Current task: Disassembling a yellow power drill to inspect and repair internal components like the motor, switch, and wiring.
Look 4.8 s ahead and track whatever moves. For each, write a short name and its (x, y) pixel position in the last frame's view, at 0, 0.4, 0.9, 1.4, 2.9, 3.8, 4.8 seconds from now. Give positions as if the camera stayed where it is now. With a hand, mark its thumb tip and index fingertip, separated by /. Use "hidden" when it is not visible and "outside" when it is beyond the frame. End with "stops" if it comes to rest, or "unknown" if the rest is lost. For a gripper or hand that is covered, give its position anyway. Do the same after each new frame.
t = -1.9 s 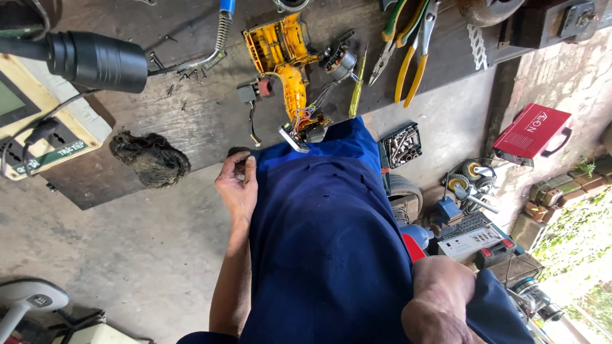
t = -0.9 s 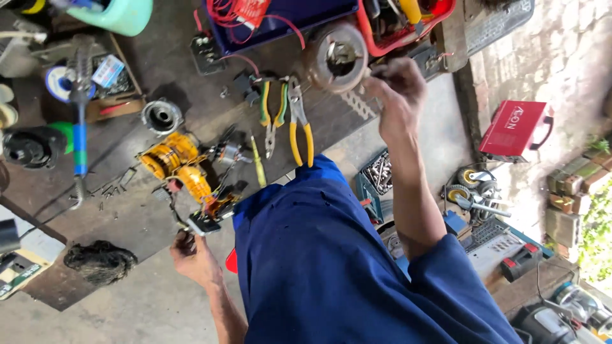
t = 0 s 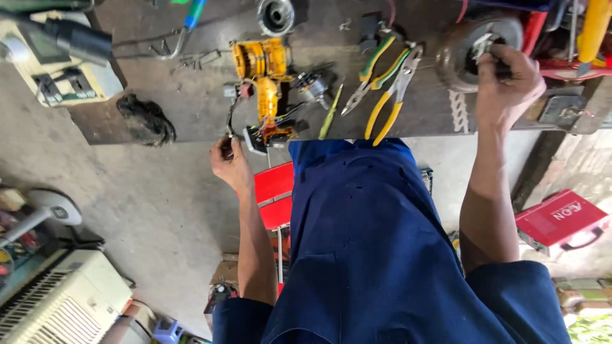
grey trigger switch with red button and cable: (237, 91) (237, 91) (244, 107) (293, 60) hidden (283, 80) (285, 69)
left hand: (236, 141)/(228, 137) (238, 136)/(230, 135) (232, 130)/(223, 120) (253, 141)/(248, 134) (253, 147)/(248, 125) (255, 143)/(247, 120) (256, 151)/(242, 122)
right hand: (486, 61)/(494, 47) (359, 91)/(358, 89) (234, 110)/(248, 129) (271, 124)/(272, 120) (264, 130)/(268, 124) (267, 108)/(268, 102) (278, 102)/(279, 86)

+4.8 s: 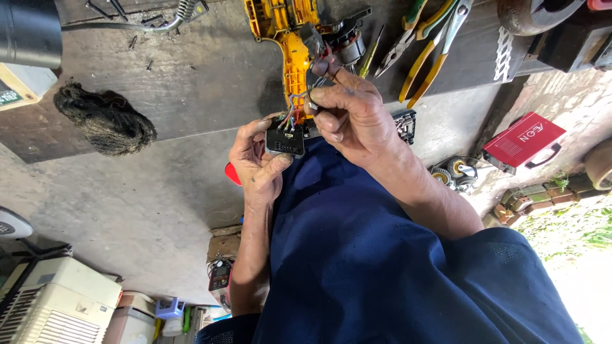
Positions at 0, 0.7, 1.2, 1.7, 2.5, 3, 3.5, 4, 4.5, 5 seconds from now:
grey trigger switch with red button and cable: (317, 40) (301, 57) stops
left hand: (294, 162)/(267, 125) (284, 149)/(257, 119) (286, 148)/(259, 121) (292, 147)/(264, 123) (292, 144)/(278, 125) (288, 143)/(276, 126) (281, 146)/(275, 126) stops
right hand: (322, 96)/(317, 70) (283, 126)/(289, 110) (284, 122)/(295, 109) (284, 123)/(296, 111) (287, 122)/(290, 116) (296, 132)/(297, 123) stops

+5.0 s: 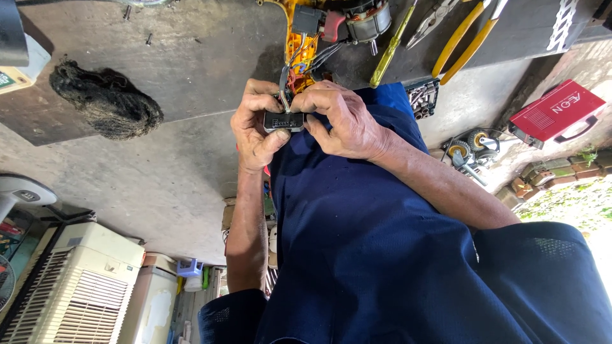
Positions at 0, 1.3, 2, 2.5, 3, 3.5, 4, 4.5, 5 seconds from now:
black and silver control module with wires: (284, 121) (279, 116) (292, 112) (290, 111) (292, 112) (290, 114) (286, 111) (278, 116) (280, 118)
left hand: (289, 136)/(278, 112) (287, 132)/(264, 103) (316, 116)/(261, 104) (319, 113)/(266, 108) (317, 112)/(268, 109) (316, 113)/(270, 112) (294, 121)/(273, 105) (276, 128)/(273, 107) (282, 133)/(279, 111)
right hand: (302, 111)/(303, 105) (297, 112)/(299, 99) (306, 108)/(298, 96) (308, 103)/(300, 93) (309, 101)/(294, 94) (306, 104)/(292, 101) (295, 105)/(310, 94) (289, 110)/(295, 97) (294, 108)/(298, 102)

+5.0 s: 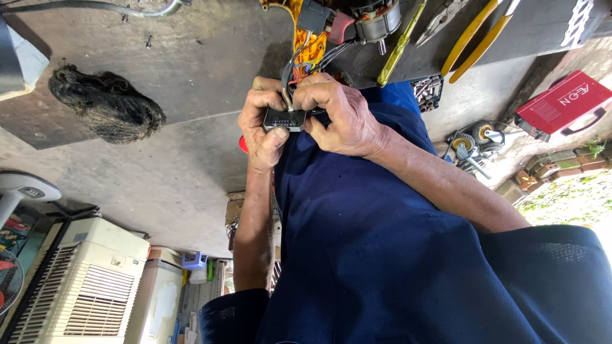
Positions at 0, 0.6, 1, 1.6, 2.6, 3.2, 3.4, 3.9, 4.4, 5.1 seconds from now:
black and silver control module with wires: (284, 118) (287, 123) (280, 115) (272, 96) (302, 118) (301, 115) (301, 113) (300, 112) (300, 113) (298, 107)
left hand: (286, 135)/(283, 110) (289, 136)/(284, 116) (273, 124)/(274, 101) (248, 82)/(271, 82) (331, 121)/(280, 102) (326, 114)/(277, 99) (322, 113)/(278, 97) (320, 117)/(278, 97) (324, 121)/(277, 100) (317, 121)/(272, 96)
right hand: (299, 108)/(303, 103) (302, 107)/(306, 110) (292, 119)/(310, 95) (296, 117)/(305, 84) (319, 119)/(308, 104) (312, 108)/(308, 106) (311, 107)/(308, 105) (313, 104)/(307, 108) (314, 105)/(313, 98) (312, 102)/(307, 92)

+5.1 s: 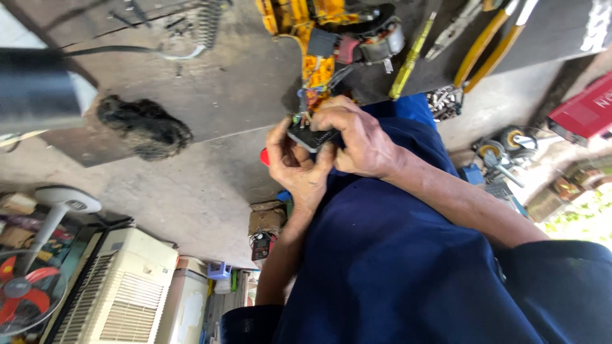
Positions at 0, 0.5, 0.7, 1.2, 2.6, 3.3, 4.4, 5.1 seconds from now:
black and silver control module with wires: (311, 135) (312, 136) (312, 137) (302, 133) (298, 132) (301, 136) (295, 136) (293, 138)
left hand: (330, 145)/(287, 123) (335, 142)/(290, 123) (337, 142)/(292, 122) (307, 143)/(284, 116) (316, 145)/(281, 111) (323, 141)/(302, 110) (306, 154)/(293, 111) (305, 153)/(289, 110)
right hand: (324, 131)/(318, 123) (329, 128)/(320, 126) (330, 128)/(320, 127) (321, 139)/(317, 117) (309, 124)/(308, 115) (306, 128)/(308, 120) (308, 123)/(309, 124) (308, 125)/(308, 125)

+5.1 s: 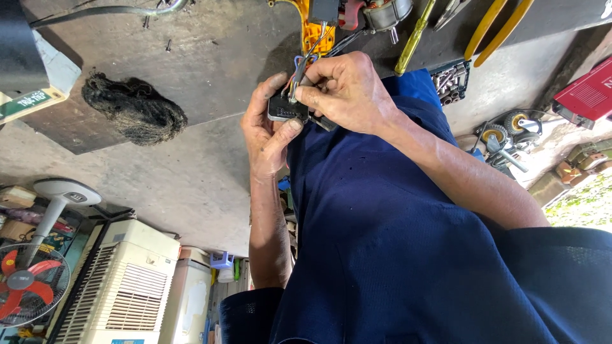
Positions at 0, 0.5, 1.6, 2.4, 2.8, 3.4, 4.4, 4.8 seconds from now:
black and silver control module with wires: (287, 110) (290, 108) (281, 105) (284, 107) (278, 99) (263, 67) hidden hidden
grey trigger switch with red button and cable: (333, 11) (333, 11) (333, 11) (333, 11) (333, 11) (333, 11) (324, 26) (311, 16)
yellow tester screwdriver: (414, 37) (414, 37) (414, 37) (414, 37) (414, 37) (414, 37) (424, 47) (466, 17)
left hand: (300, 125)/(281, 79) (310, 124)/(286, 76) (297, 122)/(273, 73) (304, 124)/(276, 73) (295, 121)/(263, 68) (255, 107)/(249, 65) (330, 41)/(308, 12) (330, 34)/(299, 12)
right hand: (302, 96)/(302, 96) (300, 95)/(304, 97) (296, 90)/(296, 93) (297, 99)/(298, 93) (299, 100)/(297, 86) (392, 62)/(391, 49) (395, 50)/(424, 40) (429, 41)/(462, 26)

